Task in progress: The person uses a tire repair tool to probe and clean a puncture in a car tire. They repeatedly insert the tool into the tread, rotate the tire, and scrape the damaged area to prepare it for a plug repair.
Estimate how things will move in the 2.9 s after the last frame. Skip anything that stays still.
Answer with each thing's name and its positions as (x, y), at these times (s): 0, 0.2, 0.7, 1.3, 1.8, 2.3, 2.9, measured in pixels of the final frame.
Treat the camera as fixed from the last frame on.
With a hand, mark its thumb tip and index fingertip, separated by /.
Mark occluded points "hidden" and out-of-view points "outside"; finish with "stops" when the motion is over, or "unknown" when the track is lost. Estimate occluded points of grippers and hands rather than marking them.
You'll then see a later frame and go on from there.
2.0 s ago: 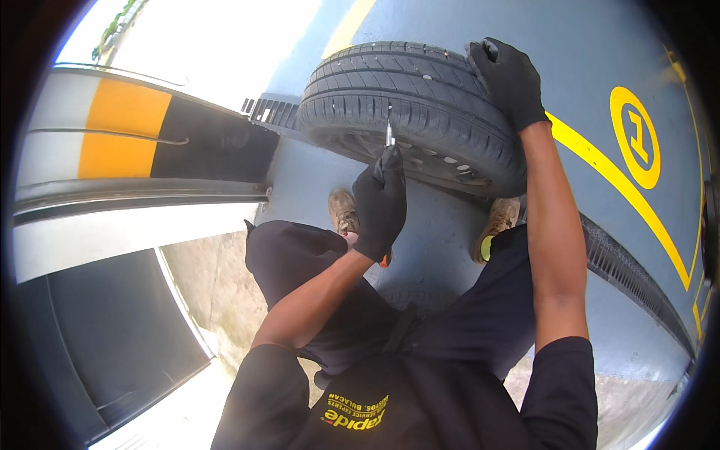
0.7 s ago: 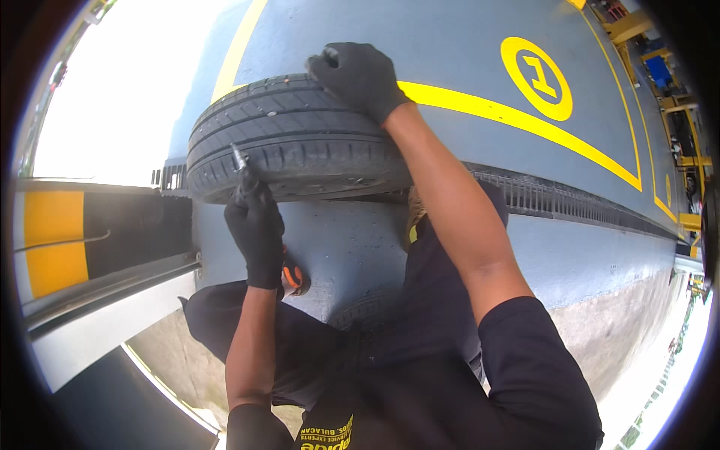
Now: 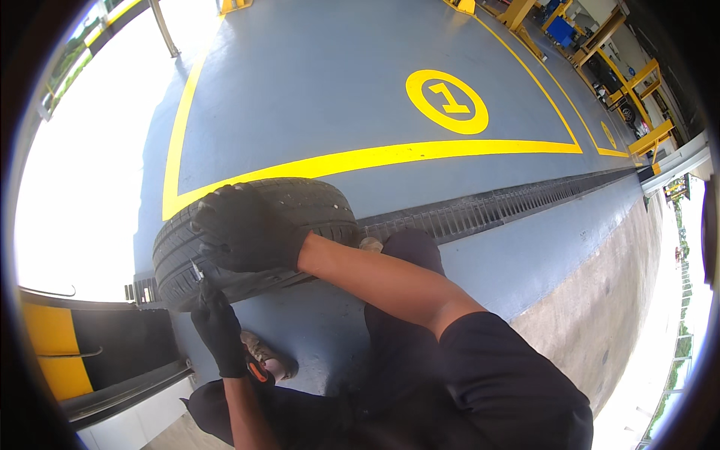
black car tire on steel rim: (257, 238) (254, 241) (220, 253) (225, 262) (226, 262) (240, 247) (263, 249)
orange-handled metal tire pick: (223, 321) (230, 324) (208, 321) (217, 314) (237, 316) (215, 321) (206, 275)
left hand: (203, 284)/(223, 297) (211, 289)/(227, 303) (193, 290)/(215, 314) (201, 281)/(222, 303) (220, 284)/(242, 306) (203, 297)/(223, 305) (203, 252)/(206, 261)
right hand: (209, 232)/(213, 217) (209, 234)/(208, 222) (227, 189)/(224, 178) (244, 193)/(237, 186) (227, 221)/(219, 210) (256, 168)/(255, 159) (288, 169)/(279, 162)

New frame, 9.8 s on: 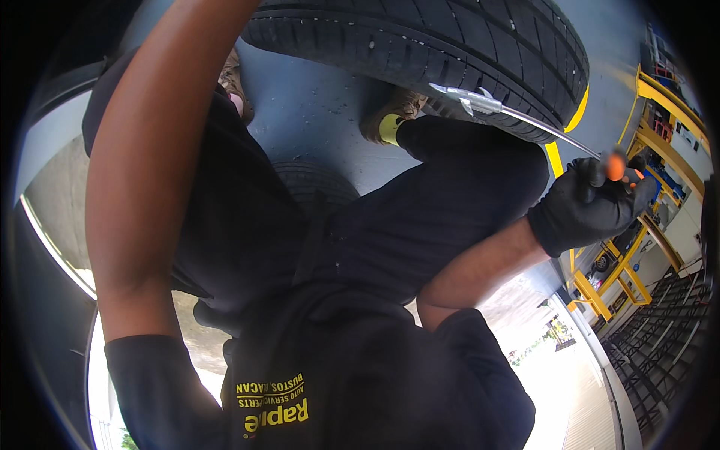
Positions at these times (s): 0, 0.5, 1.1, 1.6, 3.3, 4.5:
black car tire on steel rim: (422, 47) (425, 47) (453, 19) (464, 29) (463, 17) (442, 9)
orange-handled metal tire pick: (551, 130) (549, 106) (539, 112) (551, 124) (444, 34) (412, 14)
right hand: (611, 157)/(635, 164) (620, 172)/(626, 167) (613, 157)/(607, 148) (626, 179)/(612, 167) (570, 67)/(564, 84) (510, 21)/(524, 31)

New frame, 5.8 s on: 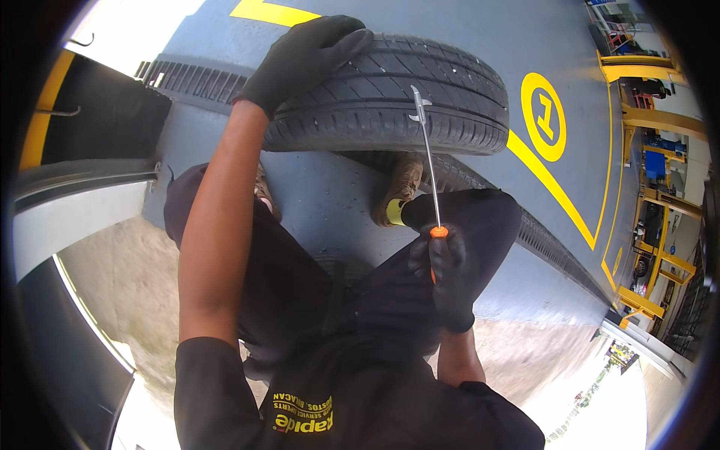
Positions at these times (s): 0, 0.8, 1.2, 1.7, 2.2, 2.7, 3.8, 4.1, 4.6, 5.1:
black car tire on steel rim: (382, 97) (384, 97) (380, 91) (380, 83) (383, 83) (395, 86) (432, 105) (452, 101) (419, 91) (398, 86)
orange-handled metal tire pick: (432, 186) (434, 187) (421, 174) (403, 166) (403, 136) (416, 127) (495, 110) (446, 106) (413, 135) (436, 153)
left hand: (361, 36)/(356, 24) (396, 40)/(381, 29) (379, 26)/(368, 20) (351, 20)/(347, 11) (339, 18)/(334, 13) (343, 33)/(341, 16) (379, 78)/(380, 48) (391, 111)/(410, 55) (372, 61)/(390, 37) (366, 53)/(384, 31)
right hand: (435, 236)/(424, 229) (429, 241)/(444, 209) (415, 230)/(422, 193) (392, 195)/(386, 174) (399, 154)/(404, 156) (414, 120)/(395, 140) (496, 100)/(479, 103) (440, 112)/(430, 107) (411, 136)/(406, 119) (434, 149)/(423, 138)

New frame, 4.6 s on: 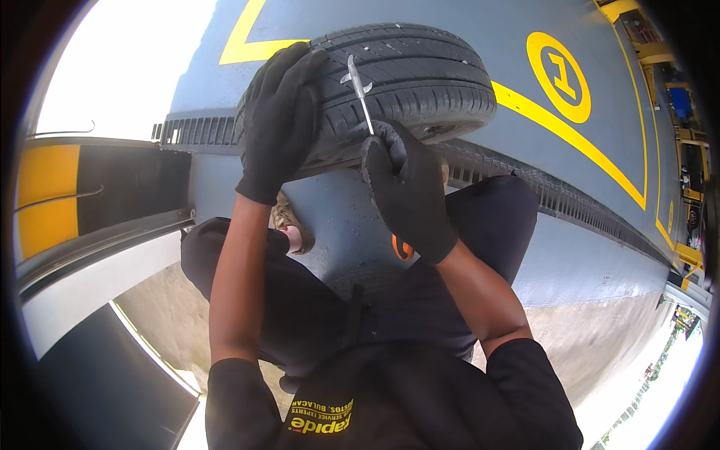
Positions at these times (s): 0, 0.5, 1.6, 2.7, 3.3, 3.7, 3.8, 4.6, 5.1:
black car tire on steel rim: (369, 97) (345, 100) (329, 107) (334, 112) (323, 106) (321, 110) (325, 102) (330, 96) (333, 108)
orange-handled metal tire pick: (375, 144) (404, 154) (416, 137) (406, 138) (395, 195) (399, 193) (408, 197) (400, 206) (401, 174)
left hand: (311, 87)/(318, 56) (303, 81)/(311, 54) (324, 88)/(314, 52) (361, 119)/(336, 51) (324, 114)/(291, 49) (330, 113)/(297, 47) (332, 113)/(299, 45) (332, 109)/(310, 50) (378, 113)/(352, 45)
right hand: (371, 146)/(365, 130) (399, 152)/(389, 143) (410, 139)/(413, 113) (400, 154)/(399, 126) (386, 192)/(372, 210) (388, 202)/(367, 217) (390, 203)/(369, 217) (377, 225)/(364, 217) (407, 180)/(384, 178)

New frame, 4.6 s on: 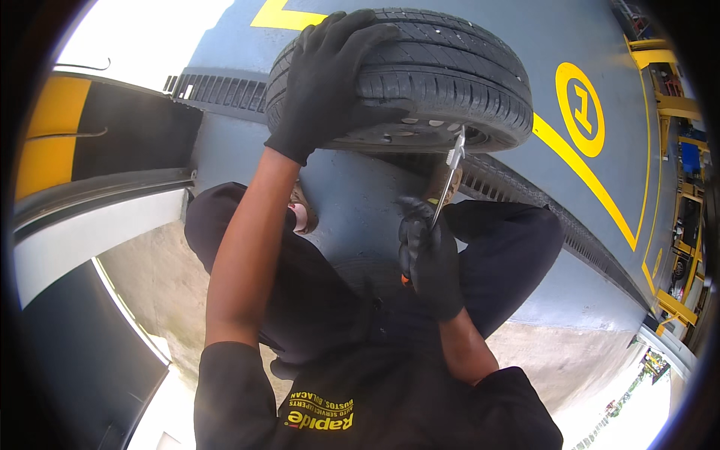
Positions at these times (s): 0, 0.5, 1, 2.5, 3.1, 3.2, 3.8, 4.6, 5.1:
black car tire on steel rim: (399, 81) (402, 94) (400, 97) (399, 101) (412, 107) (409, 108) (413, 111) (418, 113) (418, 116)
orange-handled metal tire pick: (440, 206) (453, 176) (458, 177) (459, 152) (486, 165) (482, 167) (480, 168) (482, 174) (483, 177)
left hand: (394, 94)/(395, 29) (445, 112)/(440, 39) (443, 108)/(426, 33) (434, 94)/(414, 15) (448, 112)/(438, 31) (446, 110)/(435, 30) (450, 116)/(439, 33) (446, 118)/(437, 32) (451, 119)/(445, 37)
right hand: (414, 220)/(400, 210) (460, 184)/(434, 176) (467, 182)/(442, 177) (474, 145)/(449, 134) (492, 172)/(471, 168) (490, 173)/(467, 169) (482, 178)/(468, 165) (482, 184)/(467, 178) (490, 175)/(473, 173)

